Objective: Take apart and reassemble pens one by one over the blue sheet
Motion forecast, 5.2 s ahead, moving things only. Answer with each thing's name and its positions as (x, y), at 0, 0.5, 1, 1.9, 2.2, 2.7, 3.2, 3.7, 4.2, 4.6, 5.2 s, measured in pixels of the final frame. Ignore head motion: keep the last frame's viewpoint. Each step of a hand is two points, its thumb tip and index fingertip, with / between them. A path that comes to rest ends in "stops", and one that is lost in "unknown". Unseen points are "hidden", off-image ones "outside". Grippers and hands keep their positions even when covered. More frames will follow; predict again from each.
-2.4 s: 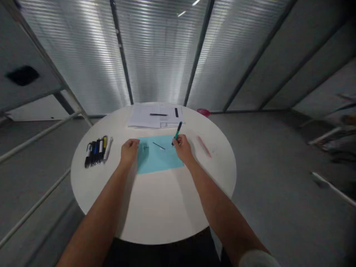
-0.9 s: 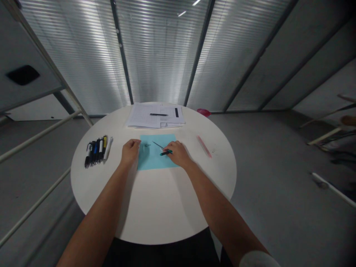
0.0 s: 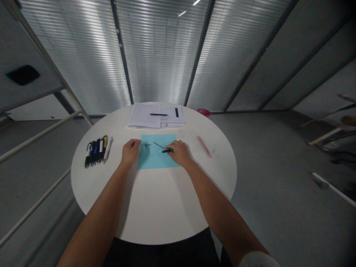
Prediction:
green and black pen barrel: (168, 151) (170, 146) (168, 149) (170, 147) (170, 147) (164, 147) (164, 149) (164, 151) (164, 150) (169, 144) (173, 141)
thin ink refill: (160, 145) (163, 142) (154, 142) (141, 140) (140, 140) (144, 141) (144, 140) (145, 141) (150, 143) (160, 136) (169, 135)
left hand: (139, 142)/(141, 142) (139, 142)/(142, 142) (151, 146)/(153, 145) (146, 140)/(148, 144) (145, 140)/(147, 145) (149, 141)/(151, 144) (147, 140)/(149, 142) (147, 140)/(149, 142) (153, 144)/(155, 146) (153, 147)/(154, 144) (152, 152)/(154, 146)
right hand: (169, 152)/(166, 148) (173, 147)/(171, 146) (167, 147)/(163, 147) (171, 147)/(168, 146) (170, 149)/(167, 147) (162, 149)/(160, 140) (164, 149)/(156, 143) (161, 152)/(154, 146) (161, 151)/(155, 145) (165, 144)/(162, 138) (171, 140)/(169, 134)

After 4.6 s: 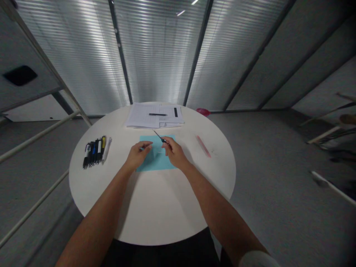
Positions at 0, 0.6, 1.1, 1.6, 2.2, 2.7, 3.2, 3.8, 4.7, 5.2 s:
thin ink refill: (159, 136) (168, 135) (163, 140) hidden hidden hidden hidden hidden hidden hidden
small dark pen tip: hidden hidden hidden hidden (145, 150) (143, 149) (135, 144) (142, 147) (147, 150) hidden
left hand: (152, 147)/(153, 144) (151, 153)/(152, 146) (149, 152)/(152, 145) (149, 152)/(151, 146) (147, 149)/(149, 148) (147, 148)/(150, 147) (143, 142)/(143, 138) (152, 147)/(151, 144) (158, 152)/(157, 151) (154, 147)/(153, 147)
right hand: (164, 144)/(161, 138) (170, 140)/(168, 134) (165, 144)/(163, 139) (165, 146)/(162, 142) (163, 149)/(161, 145) (163, 148)/(160, 144) (163, 147)/(159, 144) (161, 149)/(158, 145) (159, 151)/(158, 151) (160, 149)/(157, 149)

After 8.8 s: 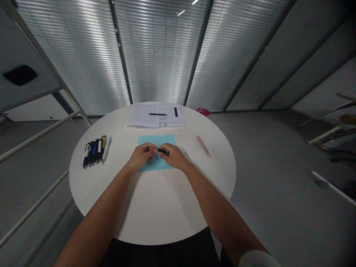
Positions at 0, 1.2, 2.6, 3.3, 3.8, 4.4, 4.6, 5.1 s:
left hand: (158, 150)/(157, 148) (157, 150)/(156, 148) (145, 147)/(143, 147) (146, 151)/(146, 149) (151, 146)/(152, 144) (154, 148)/(154, 146) (156, 149)/(156, 147) (156, 150)/(157, 148)
right hand: (160, 153)/(157, 150) (160, 153)/(157, 151) (163, 150)/(161, 147) (162, 150)/(160, 147) (163, 147)/(159, 143) (161, 148)/(159, 148) (161, 149)/(157, 149) (160, 150)/(157, 150)

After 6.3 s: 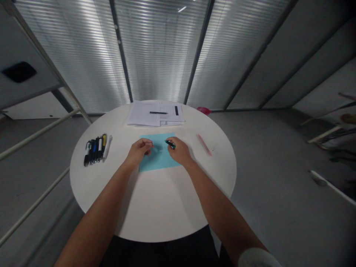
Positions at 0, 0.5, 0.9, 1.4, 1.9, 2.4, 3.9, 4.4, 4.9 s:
green and black pen barrel: (170, 144) (166, 148) (166, 147) (164, 149) (161, 150) (163, 149) (169, 144) (168, 143) (170, 141)
thin ink refill: hidden hidden hidden hidden hidden hidden (155, 145) (157, 145) (158, 138)
left hand: (153, 145)/(152, 143) (150, 144)/(148, 144) (150, 144)/(150, 147) (155, 143)/(154, 150) (156, 146)/(153, 153) (154, 146)/(152, 152) (146, 146)/(143, 148) (152, 145)/(148, 150) (145, 145)/(143, 139)
right hand: (170, 146)/(166, 141) (163, 151)/(160, 147) (163, 149)/(160, 144) (160, 150)/(157, 146) (163, 152)/(156, 148) (167, 153)/(159, 146) (168, 147)/(167, 141) (165, 146)/(163, 144) (167, 142)/(164, 145)

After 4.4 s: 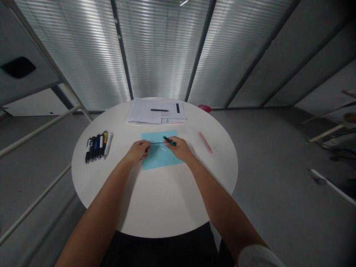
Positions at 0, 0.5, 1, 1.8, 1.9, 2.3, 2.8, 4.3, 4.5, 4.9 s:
green and black pen barrel: (170, 141) (171, 138) (173, 139) (176, 136) (175, 137) (174, 139) (174, 137) (165, 147) stops
thin ink refill: (158, 142) (160, 136) (158, 138) (162, 140) (161, 141) (161, 144) (161, 143) (153, 133) (154, 133) (164, 139)
left hand: (153, 142)/(150, 147) (146, 143)/(144, 136) (152, 142)/(150, 137) (156, 143)/(154, 142) (156, 143)/(154, 142) (156, 149)/(157, 147) (156, 147)/(157, 146) (154, 141)/(151, 142) (155, 141)/(153, 143) (159, 144)/(159, 147)
right hand: (166, 143)/(164, 141) (168, 140)/(166, 143) (169, 140)/(167, 141) (172, 138)/(170, 140) (172, 139)/(169, 140) (170, 140)/(169, 141) (170, 139)/(169, 141) (163, 148)/(163, 148) (163, 145)/(163, 145) (161, 146)/(161, 148)

